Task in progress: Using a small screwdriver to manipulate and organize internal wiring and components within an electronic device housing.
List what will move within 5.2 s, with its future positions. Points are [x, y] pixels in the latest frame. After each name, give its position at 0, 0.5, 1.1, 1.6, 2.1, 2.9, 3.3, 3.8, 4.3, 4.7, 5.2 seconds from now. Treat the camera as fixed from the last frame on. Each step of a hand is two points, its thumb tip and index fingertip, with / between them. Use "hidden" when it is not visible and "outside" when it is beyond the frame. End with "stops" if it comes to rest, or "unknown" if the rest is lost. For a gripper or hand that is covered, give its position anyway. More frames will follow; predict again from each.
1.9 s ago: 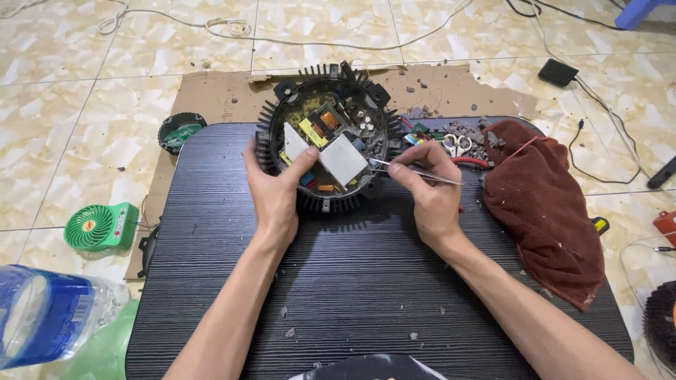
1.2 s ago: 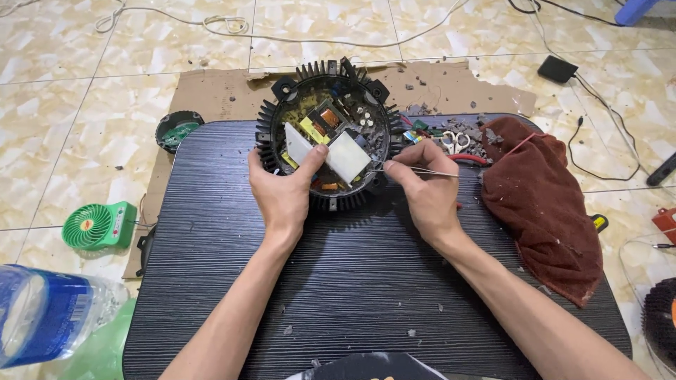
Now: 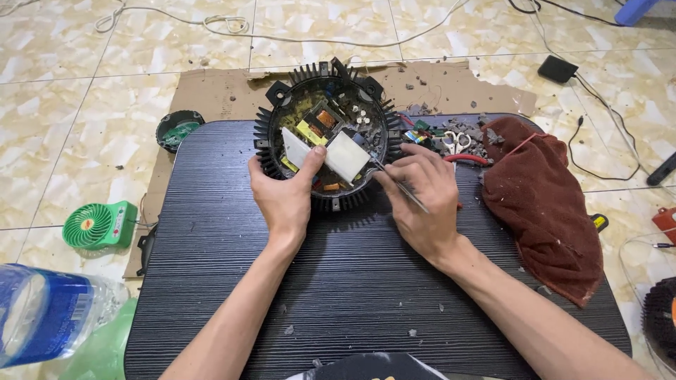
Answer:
metal tweezers: [400, 186] [450, 161] [409, 165] [407, 169] [380, 169] [410, 165] [404, 173] stops
right hand: [377, 174]/[389, 176] [428, 141]/[434, 145] [388, 157]/[393, 154] [385, 156]/[388, 172] [372, 178]/[376, 181] [387, 166]/[383, 161] [374, 169]/[373, 174] [402, 156]/[386, 157] [393, 164]/[382, 158] [393, 169]/[381, 163] [396, 168]/[383, 158]

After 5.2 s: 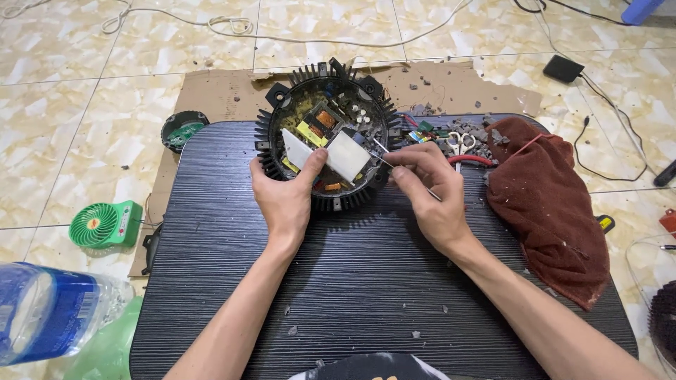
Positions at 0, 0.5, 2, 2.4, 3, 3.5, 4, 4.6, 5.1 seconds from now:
metal tweezers: [405, 172] [395, 155] [391, 164] [383, 165] [399, 169] [387, 173] [378, 170] [395, 178] [400, 171]
left hand: [321, 157]/[270, 158] [322, 156]/[268, 157] [322, 156]/[271, 158] [323, 156]/[264, 158] [317, 152]/[268, 152] [317, 155]/[262, 152] [322, 151]/[264, 153] [316, 155]/[270, 156] [317, 148]/[252, 151]
right hand: [399, 167]/[386, 157] [403, 158]/[398, 148] [388, 169]/[374, 165] [385, 176]/[369, 174] [391, 172]/[389, 169] [380, 173]/[375, 174] [383, 180]/[366, 181] [383, 176]/[390, 169] [384, 170]/[389, 170]

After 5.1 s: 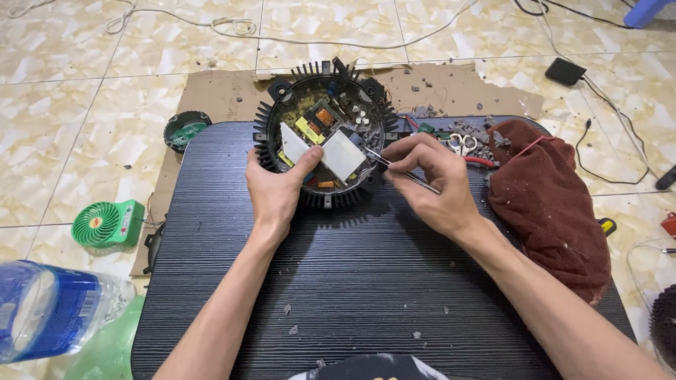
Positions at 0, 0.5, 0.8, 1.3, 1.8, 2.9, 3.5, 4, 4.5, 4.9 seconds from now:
metal tweezers: [402, 171] [378, 166] [375, 169] [381, 168] [383, 164] [378, 159] [382, 160] [379, 155] [379, 152] [378, 158]
right hand: [386, 170]/[391, 170] [377, 181]/[381, 186] [368, 198]/[375, 191] [384, 184]/[376, 171] [389, 171]/[385, 183] [385, 172]/[372, 165] [394, 160]/[383, 156] [383, 171]/[367, 164] [390, 164]/[376, 164] [378, 174]/[365, 170]

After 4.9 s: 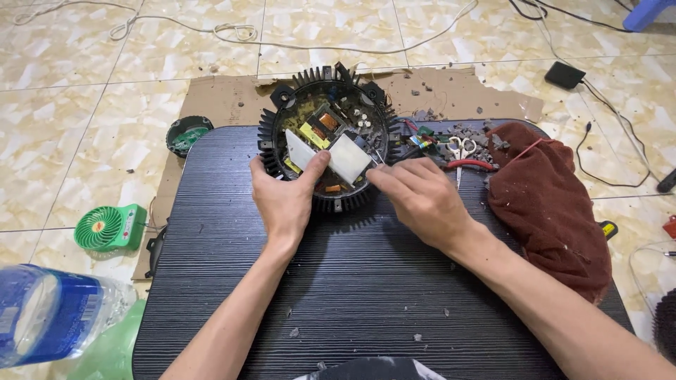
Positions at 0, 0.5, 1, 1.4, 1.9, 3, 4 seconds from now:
left hand: [325, 154]/[261, 156] [328, 156]/[263, 157] [321, 159]/[271, 158] [321, 157]/[269, 157] [323, 157]/[260, 158] [283, 148]/[261, 163] [301, 164]/[273, 167]
right hand: [380, 178]/[367, 174] [377, 188]/[357, 182] [396, 170]/[384, 165] [402, 152]/[391, 148] [387, 156]/[378, 152] [370, 173]/[362, 167] [376, 175]/[375, 174]

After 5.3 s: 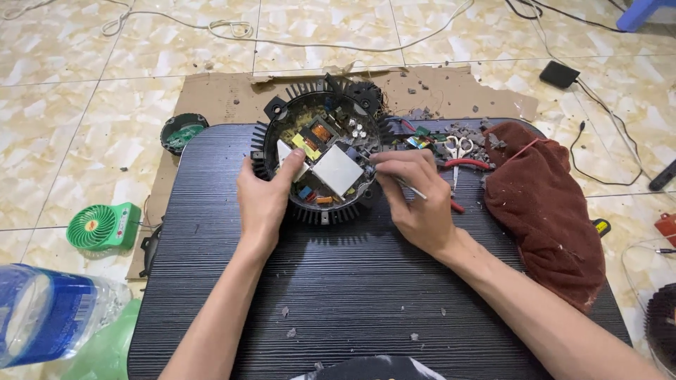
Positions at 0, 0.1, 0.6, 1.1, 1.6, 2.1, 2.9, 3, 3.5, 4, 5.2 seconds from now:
round black finned electronics housing: [321, 150] [321, 150] [322, 149] [322, 143] [332, 131] [313, 125] [325, 128] stops
metal tweezers: [396, 177] [400, 174] [415, 134] hidden hidden hidden [402, 181] [401, 181] [400, 173] [395, 175] [388, 172]
left hand: [305, 153]/[250, 161] [305, 159]/[248, 159] [307, 177]/[264, 181] [295, 159]/[243, 145] [350, 178]/[298, 168] [272, 143]/[264, 146] [284, 134]/[266, 134] [293, 136]/[265, 133] [299, 135]/[263, 121] [298, 136]/[265, 124] [295, 131]/[268, 124]
right hand: [378, 171]/[374, 168] [377, 168]/[375, 162] [397, 116]/[394, 110] [356, 135]/[374, 128] [377, 132]/[396, 130] [384, 143]/[380, 148] [390, 175]/[382, 175] [388, 176]/[382, 166] [384, 174]/[384, 164] [399, 179]/[383, 165] [378, 175]/[384, 176]

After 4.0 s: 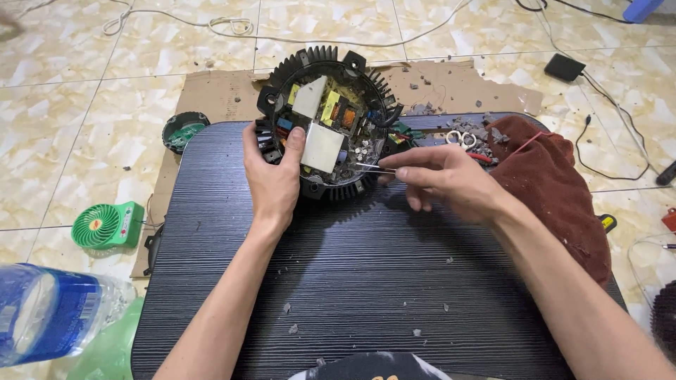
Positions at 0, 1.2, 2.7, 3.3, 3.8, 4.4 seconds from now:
metal tweezers: [395, 171] [389, 168] [388, 168] [387, 166] [381, 166] [377, 169]
right hand: [399, 175]/[384, 161] [379, 172]/[385, 172] [389, 170]/[392, 169] [379, 168]/[383, 167] [378, 170]/[390, 169] [377, 177]/[386, 186]

